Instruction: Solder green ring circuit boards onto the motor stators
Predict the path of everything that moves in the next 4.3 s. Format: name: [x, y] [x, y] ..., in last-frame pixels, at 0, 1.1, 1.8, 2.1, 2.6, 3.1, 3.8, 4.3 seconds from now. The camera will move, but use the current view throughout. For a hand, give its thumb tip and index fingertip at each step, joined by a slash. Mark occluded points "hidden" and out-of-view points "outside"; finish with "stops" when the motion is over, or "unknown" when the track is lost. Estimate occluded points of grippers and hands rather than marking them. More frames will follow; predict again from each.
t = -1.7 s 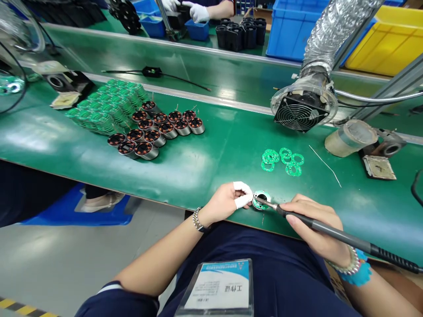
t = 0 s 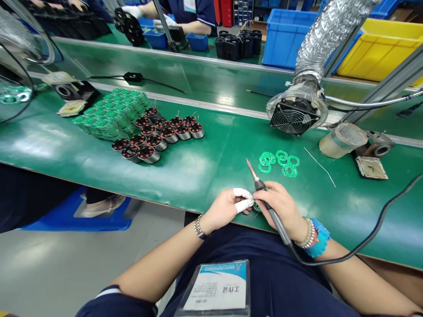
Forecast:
soldering iron: [270, 207] [312, 228] [281, 206] [285, 208] [282, 210] [278, 214] [320, 236] [321, 236]
stator with green ring board fitted: [256, 205] [261, 203] [262, 202] [266, 204] [264, 205] [263, 205] [266, 205] [267, 205]
left hand: [259, 204]/[255, 204] [256, 206]/[253, 205] [256, 206]/[253, 205] [249, 212]/[252, 211] [267, 211]/[260, 209] [265, 213]/[259, 212] [261, 210]/[257, 209] [262, 211]/[257, 209]
right hand: [260, 204]/[252, 198] [290, 222]/[280, 214] [268, 213]/[261, 195] [267, 212]/[270, 195] [271, 206]/[265, 201] [270, 209]/[263, 204] [300, 230]/[291, 222] [301, 229]/[290, 222]

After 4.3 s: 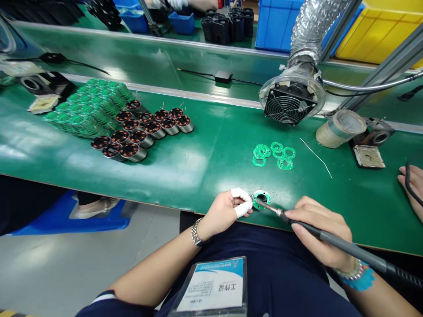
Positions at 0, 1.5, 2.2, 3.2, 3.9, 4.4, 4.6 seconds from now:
soldering iron: [317, 232] [283, 211] [282, 210] [282, 214] [279, 213] stops
left hand: [256, 206]/[251, 205] [254, 202]/[252, 211] [253, 205]/[248, 209] [251, 202]/[250, 206] [242, 204]/[247, 204] [249, 203]/[250, 201] [250, 201]/[251, 204]
right hand: [296, 225]/[285, 218] [265, 210]/[264, 196] [265, 210]/[264, 198] [263, 215]/[264, 196] [261, 214]/[261, 198] stops

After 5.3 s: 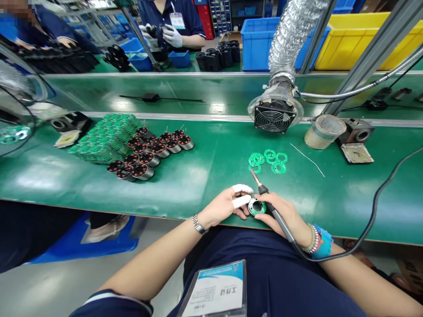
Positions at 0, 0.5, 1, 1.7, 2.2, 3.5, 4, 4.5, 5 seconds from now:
soldering iron: [274, 211] [277, 210] [277, 211] [275, 210] [275, 210] [284, 207] [336, 154] [297, 167] [296, 174]
stator with green ring board fitted: [256, 207] [257, 206] [259, 205] [259, 204] [258, 203] [260, 202] [241, 128] [234, 87] [199, 104]
left hand: [255, 198]/[253, 193] [251, 207]/[250, 210] [243, 207]/[248, 205] [247, 205]/[250, 206] [248, 206]/[249, 207] [257, 203]/[253, 192] [241, 157]/[235, 145] [231, 109]/[222, 100] [185, 143]/[180, 134]
right hand: [258, 214]/[256, 200] [261, 213]/[258, 198] [261, 213]/[258, 199] [261, 213]/[258, 200] [261, 213]/[258, 200] [266, 211]/[267, 194] [323, 147]/[324, 142] [287, 171]/[285, 161] [286, 179]/[282, 170]

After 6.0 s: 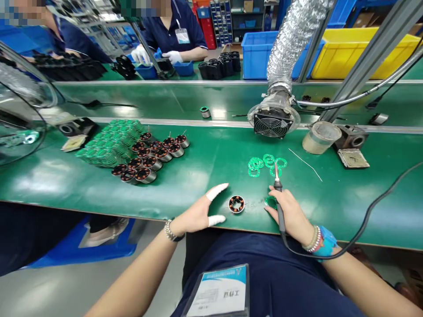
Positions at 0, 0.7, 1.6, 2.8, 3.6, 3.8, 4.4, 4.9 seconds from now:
soldering iron: [280, 204] [279, 206] [280, 210] [273, 211] [310, 212] [310, 214] [310, 215] [311, 219]
copper-wound motor stator: [237, 204] [248, 213] [252, 217] [248, 219] [249, 205] stops
left hand: [226, 216]/[230, 185] [252, 226]/[250, 206] [246, 222]/[253, 205] [250, 228]/[254, 211] [250, 213]/[256, 198] stops
right hand: [269, 206]/[266, 195] [266, 213]/[266, 201] [264, 214]/[266, 201] [264, 215]/[257, 205] [296, 211]/[290, 207] [294, 212]/[287, 208] [294, 213]/[287, 210] [295, 217]/[288, 212]

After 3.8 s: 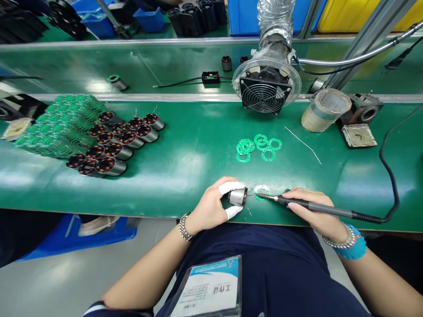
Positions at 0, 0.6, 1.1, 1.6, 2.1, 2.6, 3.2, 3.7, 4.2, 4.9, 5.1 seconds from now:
soldering iron: [307, 205] [308, 207] [308, 212] [307, 209] [293, 205] [285, 193] [258, 194] [254, 194] [258, 197] [269, 189] [269, 188]
green ring circuit board: [262, 193] [262, 193] [262, 193] [262, 193] [269, 196] [261, 196] [245, 191] [241, 197] stops
left hand: [240, 206]/[245, 189] [240, 206]/[246, 190] [239, 206]/[246, 190] [240, 205]/[247, 190] [244, 211]/[242, 187] [249, 209]/[244, 185] [247, 205]/[240, 185] [244, 206]/[235, 188] [240, 206]/[243, 182] [238, 209]/[240, 188] [238, 208]/[240, 188]
right hand: [289, 203]/[281, 199] [289, 205]/[281, 201] [290, 209]/[281, 204] [289, 208]/[285, 200] [280, 204]/[272, 194] [261, 213]/[263, 182] [238, 203]/[241, 180] [236, 213]/[233, 188] [243, 220]/[238, 187] [254, 193]/[254, 176] [254, 192]/[253, 176]

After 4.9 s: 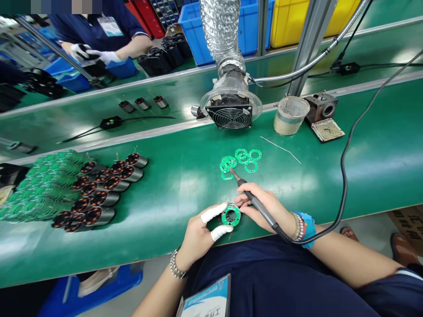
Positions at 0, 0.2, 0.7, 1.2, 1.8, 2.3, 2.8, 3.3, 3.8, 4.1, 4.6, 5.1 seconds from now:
soldering iron: [254, 201] [253, 200] [251, 199] [249, 216] [281, 164] [273, 161] [256, 197] [245, 215] [236, 217] [248, 211] [266, 224] [268, 226]
copper-wound motor stator: [197, 112] [197, 112] [197, 112] [197, 112] [164, 113] [161, 109] [139, 118] stops
left hand: [230, 228]/[228, 206] [230, 227]/[229, 206] [232, 228]/[229, 206] [234, 233]/[225, 206] [167, 116]/[151, 110] [171, 119]/[165, 111] [203, 202]/[208, 198] [219, 215]/[221, 214] [224, 217]/[225, 216] [225, 219]/[223, 218] stops
right hand: [241, 209]/[237, 193] [241, 208]/[236, 192] [240, 203]/[233, 192] [237, 218]/[227, 207] [265, 175]/[267, 158] [261, 173]/[260, 158] [245, 206]/[236, 191] [234, 224]/[223, 209] [228, 215]/[213, 214] [235, 213]/[226, 210] [251, 222]/[238, 222] [251, 223]/[238, 223]

